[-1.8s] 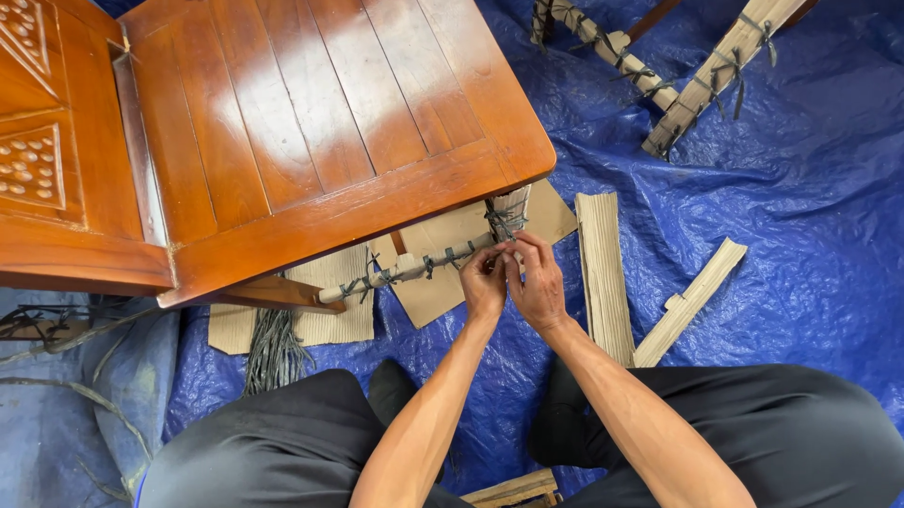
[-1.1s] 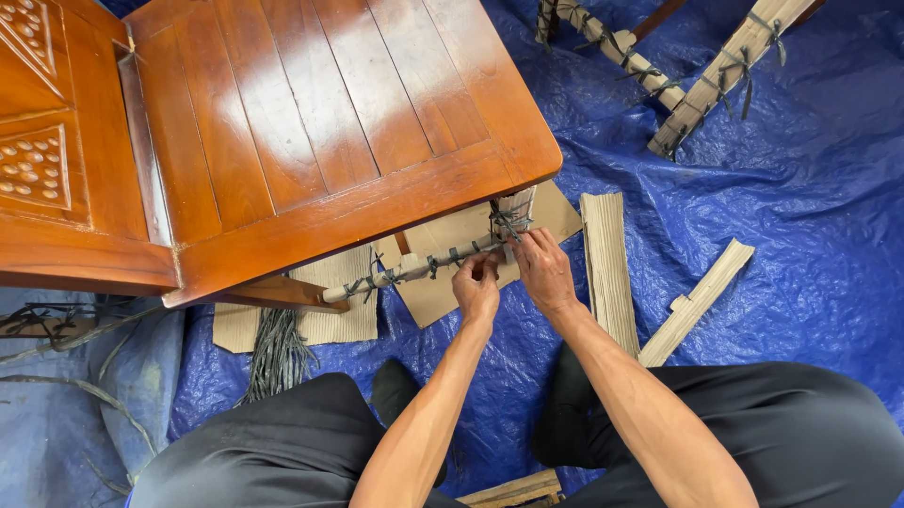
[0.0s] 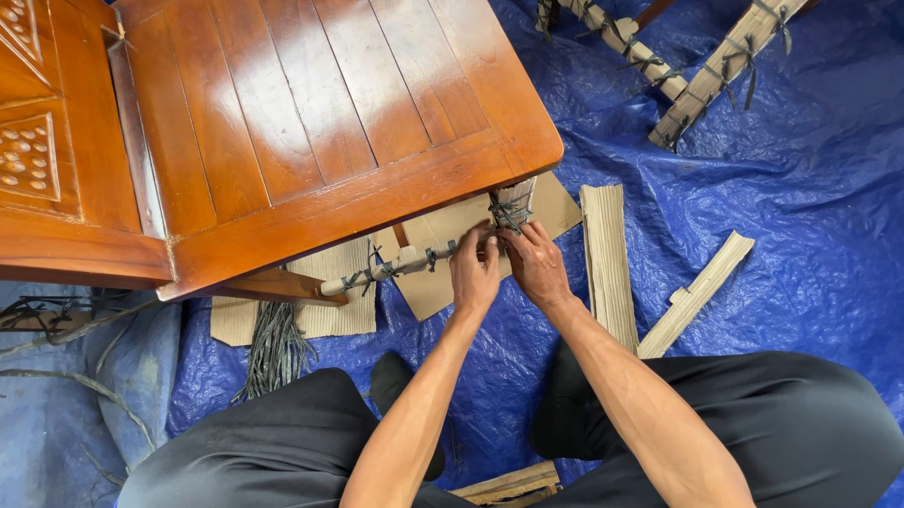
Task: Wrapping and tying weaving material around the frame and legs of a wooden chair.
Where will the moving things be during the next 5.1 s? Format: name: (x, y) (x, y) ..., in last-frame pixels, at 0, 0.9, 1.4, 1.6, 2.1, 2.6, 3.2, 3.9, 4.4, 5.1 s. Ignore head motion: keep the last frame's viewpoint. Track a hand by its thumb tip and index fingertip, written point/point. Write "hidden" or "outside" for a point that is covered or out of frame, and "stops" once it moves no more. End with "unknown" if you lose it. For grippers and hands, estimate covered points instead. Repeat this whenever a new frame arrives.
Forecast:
dark grey tying strip: (499, 236) (503, 233) (504, 239) (507, 235) (513, 233) (518, 231) (517, 230) (512, 227) stops
left hand: (491, 238)/(487, 222) (496, 242)/(494, 240) (485, 239)/(479, 244) (501, 232)/(510, 242) (507, 226)/(510, 232) (508, 221)/(511, 227) (512, 219)/(512, 227) (495, 222)/(495, 228) (482, 210)/(480, 216) (482, 206)/(482, 212)
right hand: (507, 246)/(499, 231) (509, 235)/(512, 228) (513, 235)/(521, 229) (514, 235)/(526, 234) (518, 232)/(524, 227) (516, 231)/(527, 232) (520, 233)/(524, 234) (515, 229)/(522, 230) (537, 216)/(534, 219) (525, 229)/(526, 223)

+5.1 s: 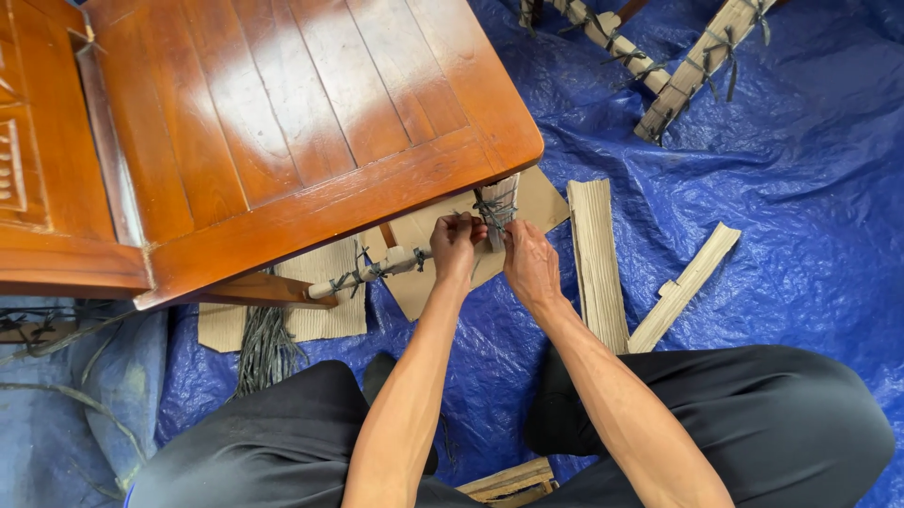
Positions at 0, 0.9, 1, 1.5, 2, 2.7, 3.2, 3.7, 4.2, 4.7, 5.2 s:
left hand: (466, 212)/(467, 218) (488, 225)/(482, 226) (487, 225)/(482, 227) (486, 228)/(490, 229) (491, 232)/(496, 233) (490, 232)/(497, 236) (493, 235)/(499, 239) (494, 234)/(494, 235) stops
right hand: (509, 236)/(509, 230) (500, 233)/(498, 244) (500, 233)/(496, 242) (489, 241)/(479, 252) (510, 231)/(517, 224) (503, 247)/(501, 237) (504, 241)/(508, 246) (508, 238)/(504, 257) (504, 247)/(504, 240) (503, 234)/(514, 233) (500, 240)/(503, 229)

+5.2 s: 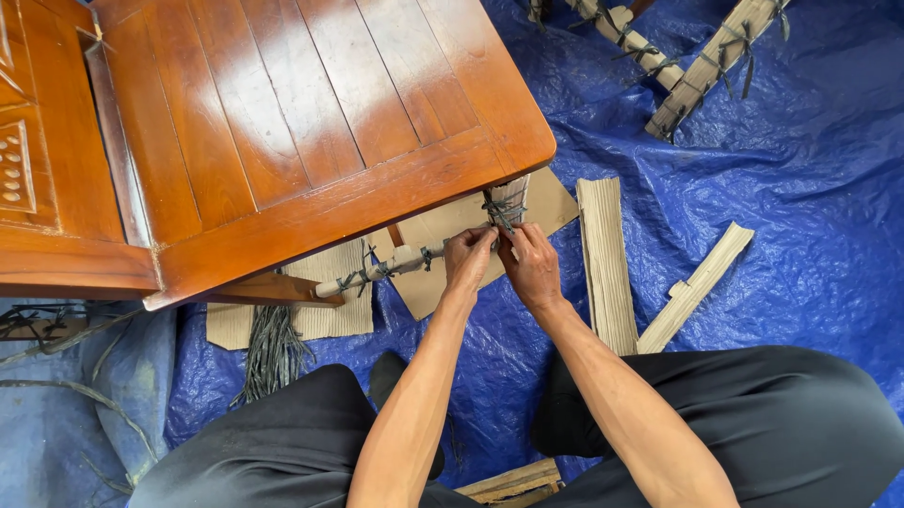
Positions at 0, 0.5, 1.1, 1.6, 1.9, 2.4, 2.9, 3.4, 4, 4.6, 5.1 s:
dark grey tying strip: hidden hidden hidden hidden hidden hidden hidden (282, 357) (314, 317) (470, 325) (574, 222)
left hand: (494, 230)/(495, 234) (492, 226)/(489, 222) (495, 229)/(488, 229) (491, 249)/(481, 242) (443, 309)/(440, 305) (339, 330)/(326, 326) (333, 346)/(306, 350) (310, 344)/(290, 343) (315, 312)/(335, 308) (460, 337)/(464, 350) (464, 294)/(466, 289)
right hand: (503, 240)/(506, 229) (505, 228)/(506, 222) (505, 230)/(506, 224) (529, 231)/(527, 235) (516, 300)/(521, 299) (476, 323)/(480, 321) (464, 323)/(468, 322) (462, 327)/(466, 328) (436, 320)/(440, 324) (491, 289)/(479, 293) (578, 228)/(573, 231)

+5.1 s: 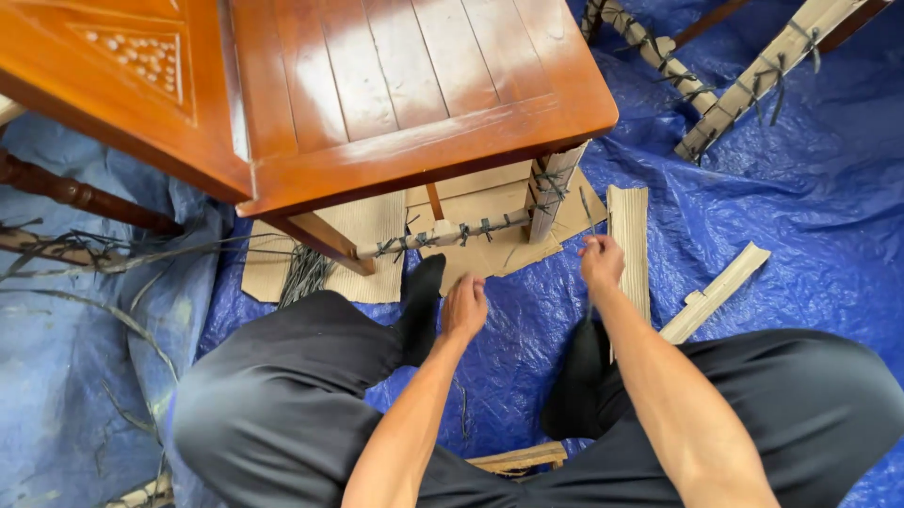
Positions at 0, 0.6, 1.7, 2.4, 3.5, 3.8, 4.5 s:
dark grey tying strip: (589, 233) hidden (536, 237) (531, 242) (531, 233) stops
left hand: (476, 286)/(478, 281) (512, 223)/(516, 208) (512, 248)/(508, 251) (517, 250)/(514, 255) (531, 242)/(527, 244) (521, 230)/(530, 221) (521, 236)/(523, 228)
right hand: (592, 239)/(586, 242) (572, 202)/(564, 186) (548, 258)/(555, 257) (543, 245)/(544, 236) (535, 246)/(529, 229) stops

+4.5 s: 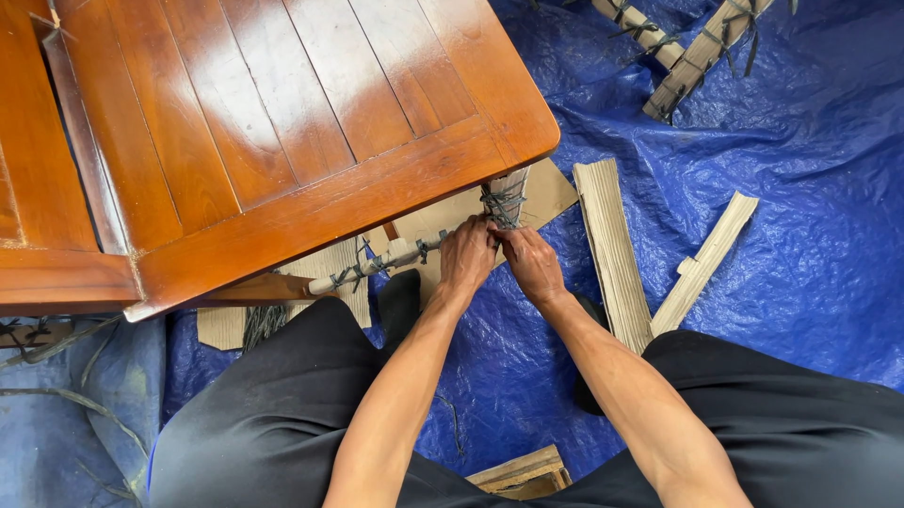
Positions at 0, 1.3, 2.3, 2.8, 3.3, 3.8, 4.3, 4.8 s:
left hand: (490, 236)/(490, 226) (506, 230)/(508, 234) (469, 213)/(467, 215) (470, 210)/(468, 213) (476, 209)/(473, 209) (492, 218)/(485, 220) (493, 221)/(499, 225) (494, 225)/(494, 230)
right hand: (506, 242)/(500, 233) (508, 240)/(514, 236) (522, 230)/(525, 235) (509, 228)/(521, 221) (515, 227)/(515, 226) (512, 224)/(507, 229) (495, 238)/(484, 248) (508, 229)/(507, 235)

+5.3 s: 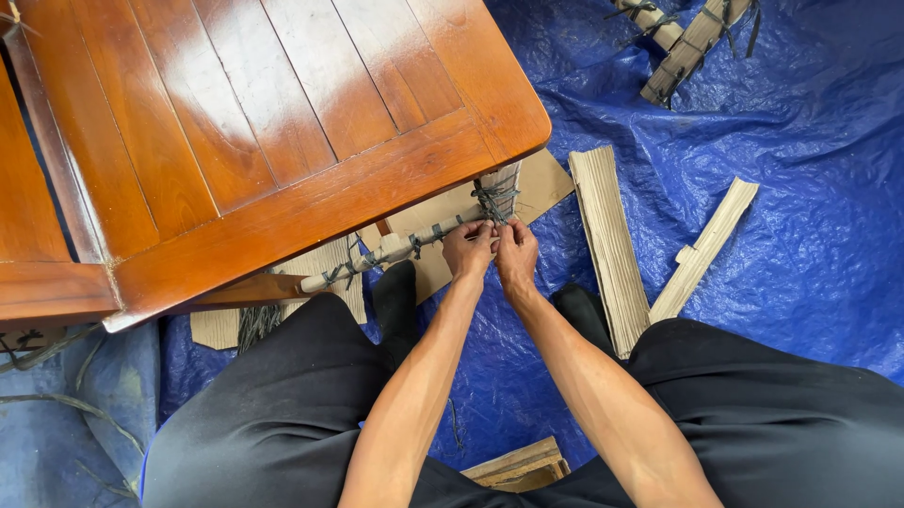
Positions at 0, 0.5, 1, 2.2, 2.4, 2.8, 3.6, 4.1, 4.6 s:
dark grey tying strip: hidden hidden hidden hidden hidden hidden hidden (323, 356) (439, 301)
left hand: (490, 221)/(491, 225) (489, 225)/(480, 222) (491, 223)/(489, 221) (481, 217)/(474, 211) (485, 227)/(476, 220) (499, 291)/(493, 282) (348, 339)/(323, 335) (355, 338)/(330, 337) (442, 341)/(443, 319)
right hand: (501, 224)/(498, 222) (499, 220)/(493, 224) (499, 220)/(493, 224) (510, 221)/(499, 231) (511, 244)/(504, 253) (501, 266)/(502, 267) (471, 305)/(470, 307) (464, 306)/(462, 309) (445, 299)/(440, 299)

